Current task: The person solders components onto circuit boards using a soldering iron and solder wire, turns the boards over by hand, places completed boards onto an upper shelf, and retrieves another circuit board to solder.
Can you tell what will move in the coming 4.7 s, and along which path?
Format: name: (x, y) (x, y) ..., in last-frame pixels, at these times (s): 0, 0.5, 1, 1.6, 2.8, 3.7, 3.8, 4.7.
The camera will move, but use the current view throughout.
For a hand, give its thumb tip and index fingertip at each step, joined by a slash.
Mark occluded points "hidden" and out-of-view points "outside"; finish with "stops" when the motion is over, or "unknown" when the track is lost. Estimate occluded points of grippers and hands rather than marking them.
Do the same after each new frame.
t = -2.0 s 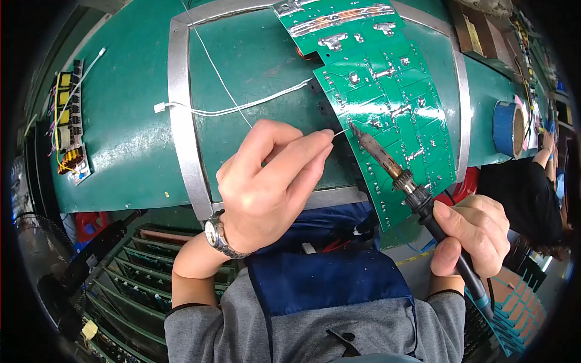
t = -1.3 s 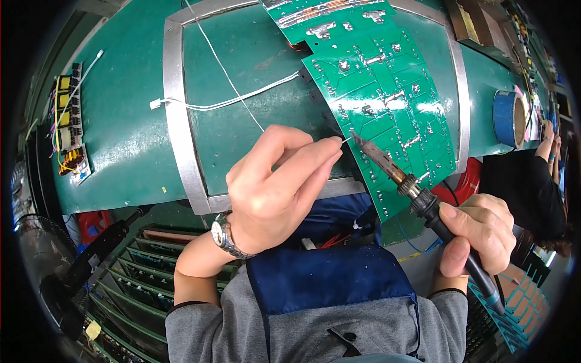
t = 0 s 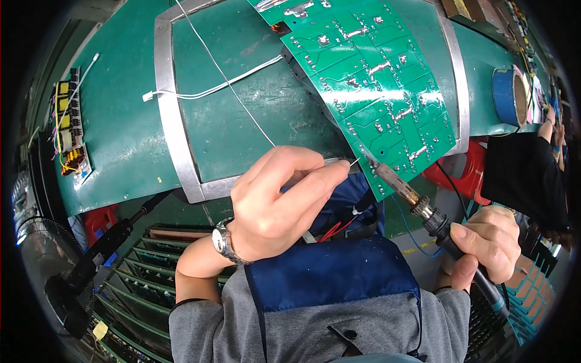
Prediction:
soldering iron: (437, 224) (433, 230) (430, 240) (434, 256) (528, 148) (518, 129) (513, 129) (502, 122)
solder wire: (257, 125) (257, 120) (260, 150) (273, 160) (241, 133) (228, 97) (226, 99) (237, 115)
left hand: (327, 178)/(342, 164) (311, 173)/(336, 164) (340, 189)/(350, 180) (347, 207)/(357, 198) (324, 191)/(331, 179) (315, 144)/(320, 129) (310, 141)/(315, 126) (309, 152)/(314, 142)
right hand: (461, 260)/(459, 225) (450, 270)/(449, 233) (448, 275)/(448, 246) (451, 290)/(454, 261) (532, 155)/(536, 146) (530, 150)/(525, 133) (527, 148)/(521, 131) (521, 147)/(511, 125)

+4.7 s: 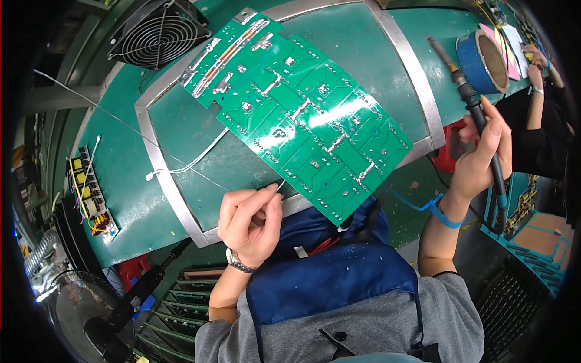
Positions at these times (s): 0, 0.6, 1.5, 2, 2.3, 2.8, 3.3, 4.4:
soldering iron: (471, 100) (504, 105) (448, 129) (438, 117) (433, 113) (432, 109) (500, 113) (480, 123)
solder wire: (209, 180) (210, 168) (211, 147) (233, 139) (236, 137) (238, 141) (209, 152) (155, 170)
left hand: (276, 193)/(273, 186) (264, 198)/(261, 186) (301, 176)/(299, 161) (321, 154)/(323, 143) (325, 152)/(328, 141) (327, 151)/(330, 140) (295, 171)/(297, 160) (225, 185)/(221, 181)
right hand: (499, 120)/(484, 98) (524, 123)/(519, 107) (488, 122)/(469, 114) (483, 99)/(460, 100) (475, 91)/(452, 97) (472, 85)/(449, 91) (532, 122)/(508, 103) (508, 171)/(489, 117)

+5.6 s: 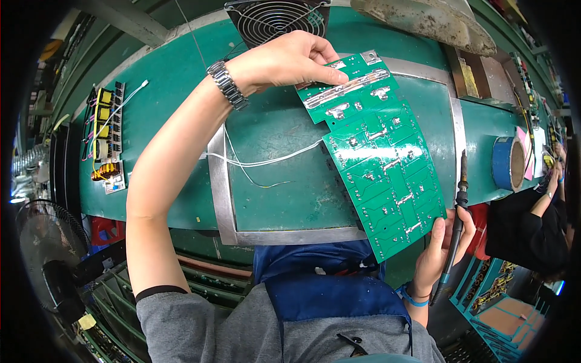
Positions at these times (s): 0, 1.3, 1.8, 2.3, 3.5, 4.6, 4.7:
soldering iron: (461, 200) (501, 167) (479, 234) (489, 202) (479, 207) (484, 187) (492, 192)
green circuit board with coils and cables: (377, 150) (385, 149) (345, 221) (361, 194) (395, 219) (369, 185) (357, 166)
left hand: (344, 78)/(336, 74) (297, 114)/(293, 87) (256, 210)/(234, 194) (252, 193)/(233, 187) (411, 209)/(391, 205) (252, 187)/(250, 173) (245, 181)/(242, 168)
right hand: (440, 221)/(461, 207) (475, 187)/(500, 172) (439, 245)/(467, 250) (456, 212)/(479, 221) (454, 230)/(471, 216) (469, 212)/(484, 195) (479, 216)/(492, 198)

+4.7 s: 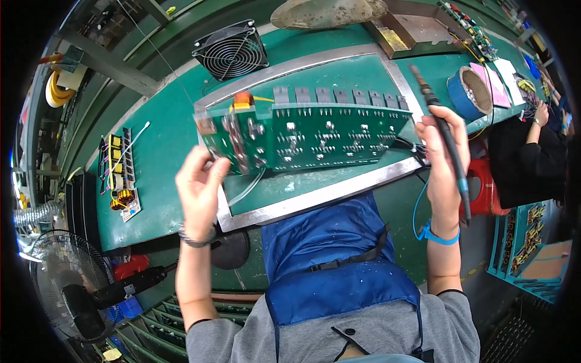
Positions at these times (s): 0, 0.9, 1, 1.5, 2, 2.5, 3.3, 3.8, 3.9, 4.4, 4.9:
soldering iron: (434, 104) (484, 148) (480, 142) (470, 132) (458, 131) (460, 115) (450, 99) (451, 101) (451, 101) (452, 105) (507, 120)
green circuit board with coils and cables: (309, 132) (289, 44) (407, 81) (352, 119) (365, 124) (352, 117) (341, 137) (337, 130) (344, 139) (342, 143) (334, 139)
left hand: (226, 161)/(223, 152) outside (352, 59)/(348, 20) (442, 177)/(445, 164) (337, 74)/(329, 52) (258, 103)/(266, 104) (255, 101)/(286, 117) (257, 74)/(306, 105) (258, 75)/(306, 106) (283, 187)/(291, 119) (275, 179)/(294, 132)
right hand: (433, 130)/(440, 111) (485, 165)/(483, 151) (486, 169)/(483, 153) (476, 152)/(469, 134) (471, 163)/(460, 139) (469, 139)/(461, 124) (463, 118)/(457, 108) unknown

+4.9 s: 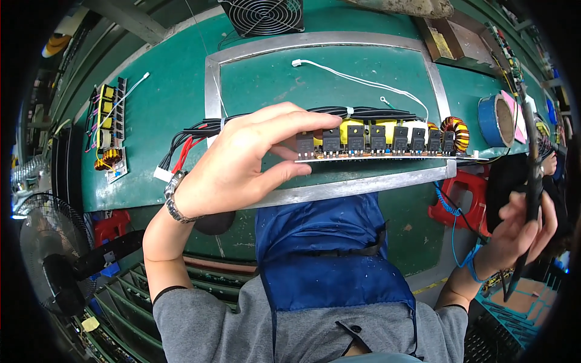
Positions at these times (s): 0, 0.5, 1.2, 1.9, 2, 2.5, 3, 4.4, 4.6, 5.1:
soldering iron: (535, 172) (409, 237) (401, 228) (512, 158) (512, 149) (512, 155) (500, 133) (490, 124) (489, 120) (487, 102)
green circuit board with coils and cables: (381, 141) (376, 144) (376, 143) (384, 142) (386, 139) (386, 141) (391, 138) (386, 132) (383, 130) (376, 118)
left hand: (299, 170)/(339, 122) (295, 165)/(332, 123) (294, 166)/(331, 126) (286, 164)/(326, 122) (284, 164)/(320, 123) (291, 166)/(329, 115) (293, 162)/(333, 112) (303, 155)/(327, 101) (305, 152)/(323, 99) (314, 117)/(316, 72)
right hand: (536, 226)/(544, 190) (413, 264)/(416, 252) (415, 246)/(404, 246) (513, 178)/(521, 166) (512, 161)/(519, 151) (514, 162)/(516, 151) (496, 160)/(496, 142) (488, 145)/(489, 129) (489, 141)/(489, 126) (485, 119)/(488, 107)

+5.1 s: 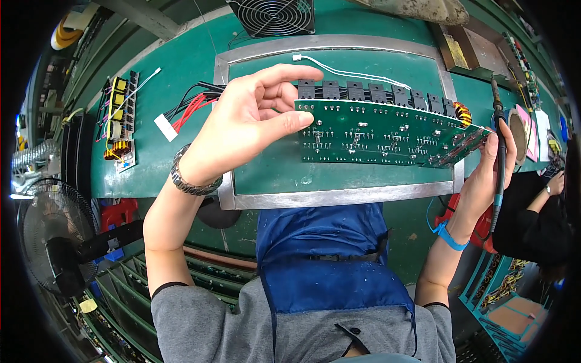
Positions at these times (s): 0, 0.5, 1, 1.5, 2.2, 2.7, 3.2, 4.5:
soldering iron: (499, 116) (499, 117) (502, 172) (502, 170) (443, 140) (443, 152) (445, 155) (444, 142)
green circuit board with coils and cables: (381, 127) (384, 132) (377, 183) (344, 205) (115, 81) outside outside outside
left hand: (315, 124)/(321, 77) (311, 130)/(321, 82) (376, 158)/(378, 123) (337, 230)/(345, 195) (98, 77)/(107, 77) outside outside (120, 157)/(113, 147)
right hand: (496, 135)/(500, 122) (498, 139)/(502, 125) (488, 206)/(498, 183) (494, 211)/(498, 182) (443, 169)/(441, 149) (440, 187)/(438, 165) (441, 195)/(444, 170) (442, 175)/(443, 152)

